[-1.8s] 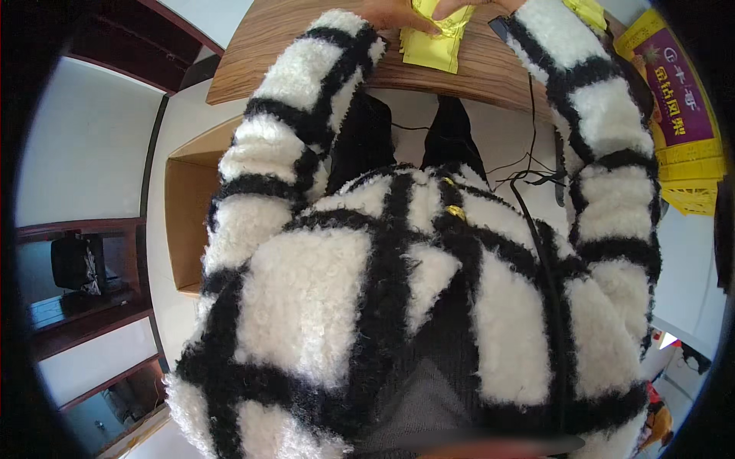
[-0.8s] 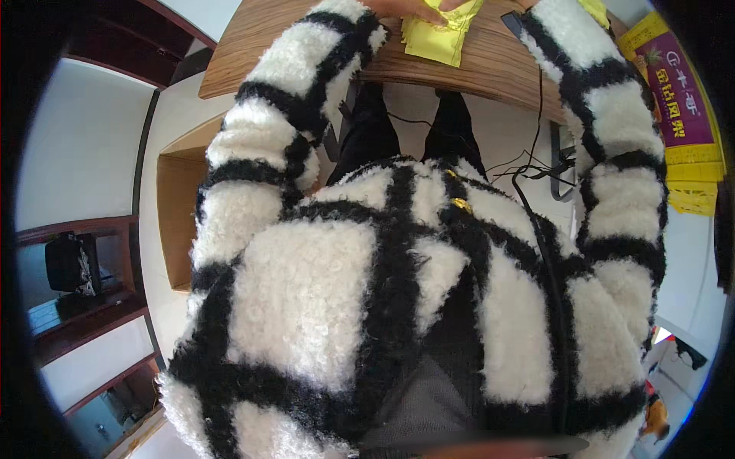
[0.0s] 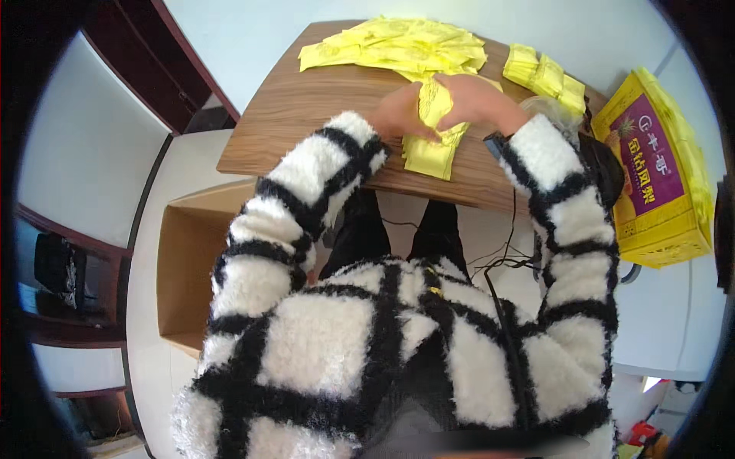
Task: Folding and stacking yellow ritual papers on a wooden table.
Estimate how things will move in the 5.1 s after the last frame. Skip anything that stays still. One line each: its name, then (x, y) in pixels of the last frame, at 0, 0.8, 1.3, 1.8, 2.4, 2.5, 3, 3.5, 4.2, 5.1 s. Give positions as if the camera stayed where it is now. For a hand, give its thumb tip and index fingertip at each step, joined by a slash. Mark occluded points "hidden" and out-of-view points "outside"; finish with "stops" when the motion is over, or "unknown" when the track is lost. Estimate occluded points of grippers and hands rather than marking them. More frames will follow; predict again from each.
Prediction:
rubber-banded bundle of folded yellow papers: (434, 124) (431, 122) (446, 136) (449, 136) (423, 133) (421, 134) (418, 135) (417, 131) (422, 117) (436, 109)
left hand: (441, 139)/(440, 94) (441, 131)/(430, 84) (448, 130)/(465, 102) (443, 140)/(455, 119) (403, 87)/(406, 85) (402, 90)/(408, 89) (405, 98)/(409, 100) (413, 134)/(414, 123) (457, 173)/(459, 148) (442, 161)/(458, 148)
right hand: (441, 128)/(433, 79) (441, 122)/(434, 79) (446, 126)/(437, 95) (442, 126)/(424, 88) (433, 127)/(433, 106) (432, 128)/(434, 107) (428, 124)/(433, 104) (423, 120)/(425, 94) (421, 114)/(427, 98) (437, 110)/(448, 87)

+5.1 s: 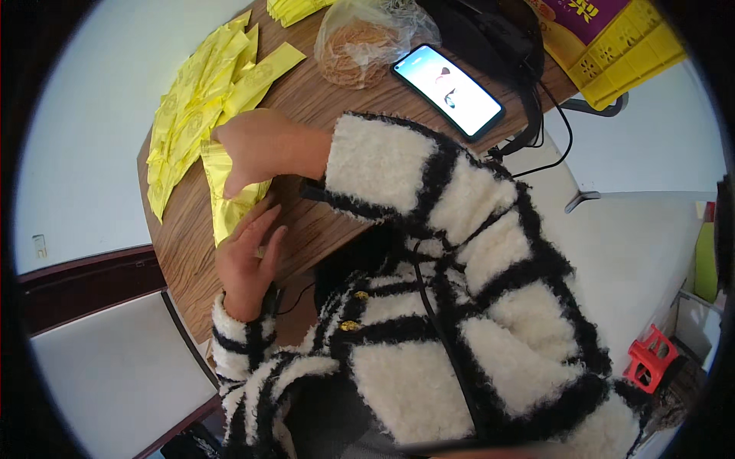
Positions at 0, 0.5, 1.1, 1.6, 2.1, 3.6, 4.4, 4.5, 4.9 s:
rubber-banded bundle of folded yellow papers: (233, 197) (231, 200) (225, 200) (208, 200) (219, 204) (236, 180) (227, 194) (225, 189) (241, 178)
left hand: (281, 232)/(279, 209) (248, 221)/(208, 190) (239, 225)/(212, 171) (223, 218)/(192, 177) (233, 226)/(204, 184) (240, 207)/(209, 183) (233, 213)/(207, 184) (234, 213)/(203, 177) (233, 217)/(195, 163)
right hand: (236, 193)/(227, 144) (235, 198)/(227, 160) (230, 198)/(214, 167) (222, 210)/(196, 172) (245, 214)/(221, 178) (258, 186)/(231, 146) (239, 212)/(213, 167) (239, 208)/(211, 163) (283, 162)/(237, 112)

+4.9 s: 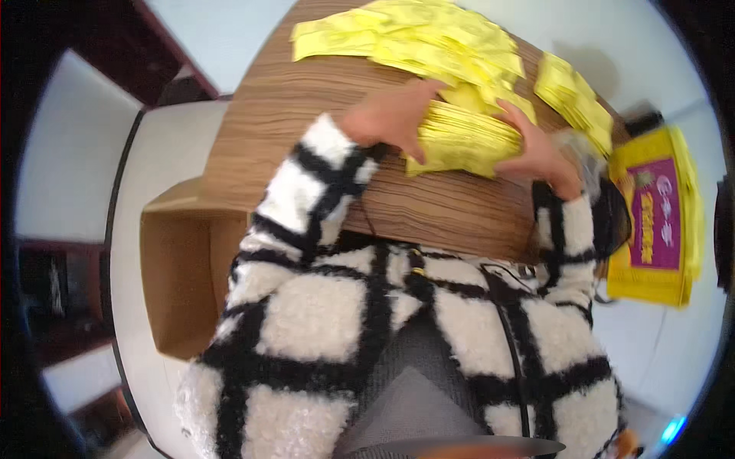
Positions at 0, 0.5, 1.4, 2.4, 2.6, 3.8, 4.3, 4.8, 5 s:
rubber-banded bundle of folded yellow papers: (464, 139) (480, 119) (470, 118) (463, 116) stops
left hand: (429, 151)/(446, 87) (442, 139)/(450, 82) (416, 136)/(431, 65) (420, 77)/(406, 81) (414, 75)/(410, 78) (410, 89)/(413, 82) (407, 88)/(411, 83) (414, 88)/(415, 83) (415, 89)/(416, 84)
right hand: (501, 167)/(500, 103) (505, 133)/(509, 87) (511, 153)/(517, 98) (512, 147)/(512, 116) (512, 145)/(512, 115) (519, 142)/(523, 136) (524, 124)/(523, 122) (520, 121)/(514, 112) (517, 123)/(511, 112)

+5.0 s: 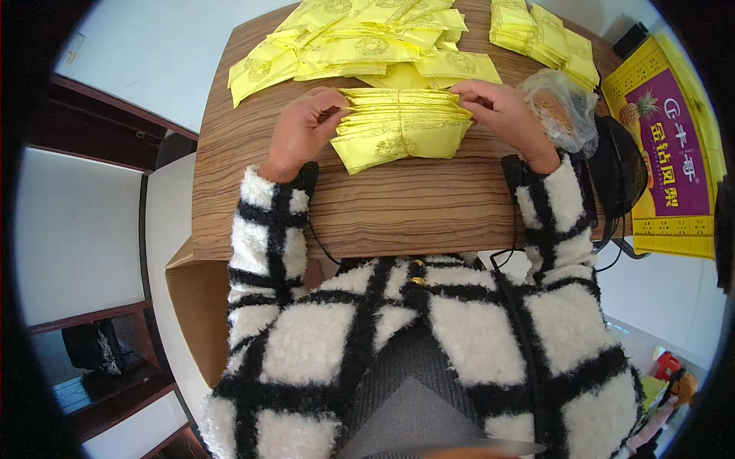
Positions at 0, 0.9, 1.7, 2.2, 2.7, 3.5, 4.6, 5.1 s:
left hand: (345, 112)/(344, 107) (343, 111)/(343, 105) (347, 107)/(343, 101) (347, 107)/(342, 106) (345, 111)/(341, 109) (345, 116)/(343, 115) (367, 156)/(364, 98) (383, 143)/(376, 85)
right hand: (461, 102)/(453, 94) (465, 101)/(463, 98) (465, 103)/(462, 99) (464, 103)/(462, 101) (464, 106)/(457, 94) (465, 108)/(454, 94) (450, 146)/(435, 91) (445, 136)/(434, 87)

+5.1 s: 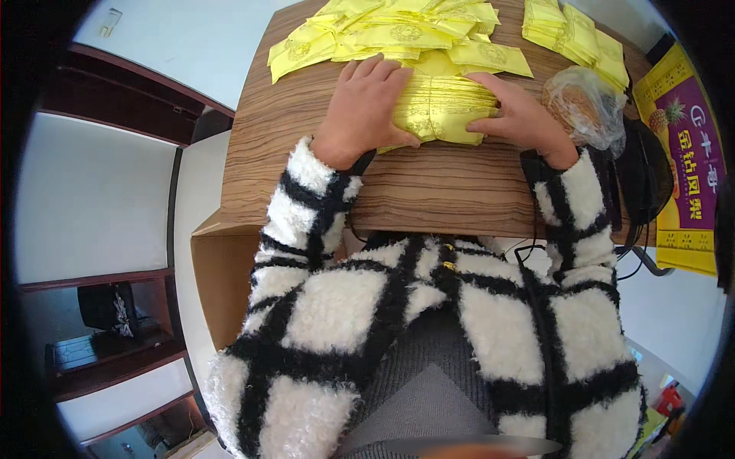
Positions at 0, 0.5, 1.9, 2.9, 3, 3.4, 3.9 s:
rubber-banded bundle of folded yellow papers: (432, 109) (436, 106) (434, 102) (423, 66) (429, 68) (435, 77) (436, 82)
left hand: (414, 127)/(408, 71) (424, 128)/(417, 78) (421, 123)/(416, 80) (422, 71)/(438, 65) (426, 75)/(444, 71) (431, 81)/(445, 75) (438, 90)/(449, 79)
right hand: (474, 125)/(466, 77) (471, 122)/(465, 69) (465, 120)/(458, 62) (478, 73)/(477, 65) (476, 72)/(477, 64) (473, 88)/(481, 84) (471, 89)/(478, 80)

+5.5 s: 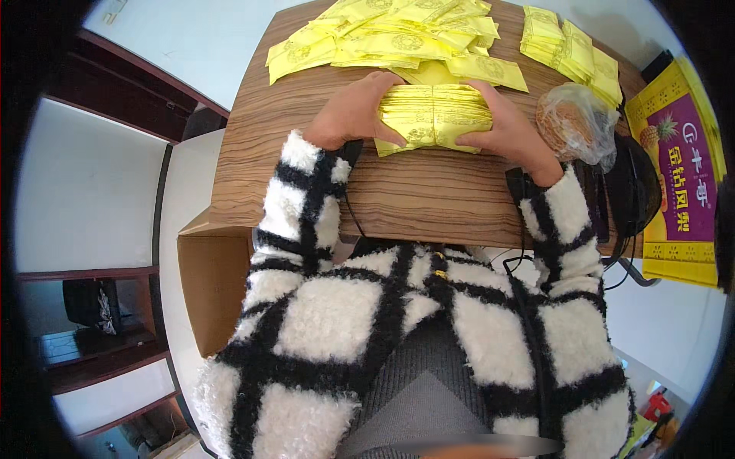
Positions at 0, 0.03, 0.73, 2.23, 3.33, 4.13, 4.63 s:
rubber-banded bundle of folded yellow papers: (434, 116) (434, 116) (434, 112) (441, 115) (444, 116) (445, 85) (428, 69)
left hand: (400, 138)/(402, 85) (402, 138)/(402, 84) (414, 134)/(412, 68) (432, 134)/(429, 80) (430, 145)/(432, 89) (435, 114)/(417, 57) (393, 47)/(438, 49)
right hand: (461, 139)/(462, 81) (461, 138)/(461, 82) (460, 134)/(463, 83) (461, 139)/(461, 88) (502, 77)/(476, 66) (521, 66)/(491, 60) (494, 67)/(479, 65)

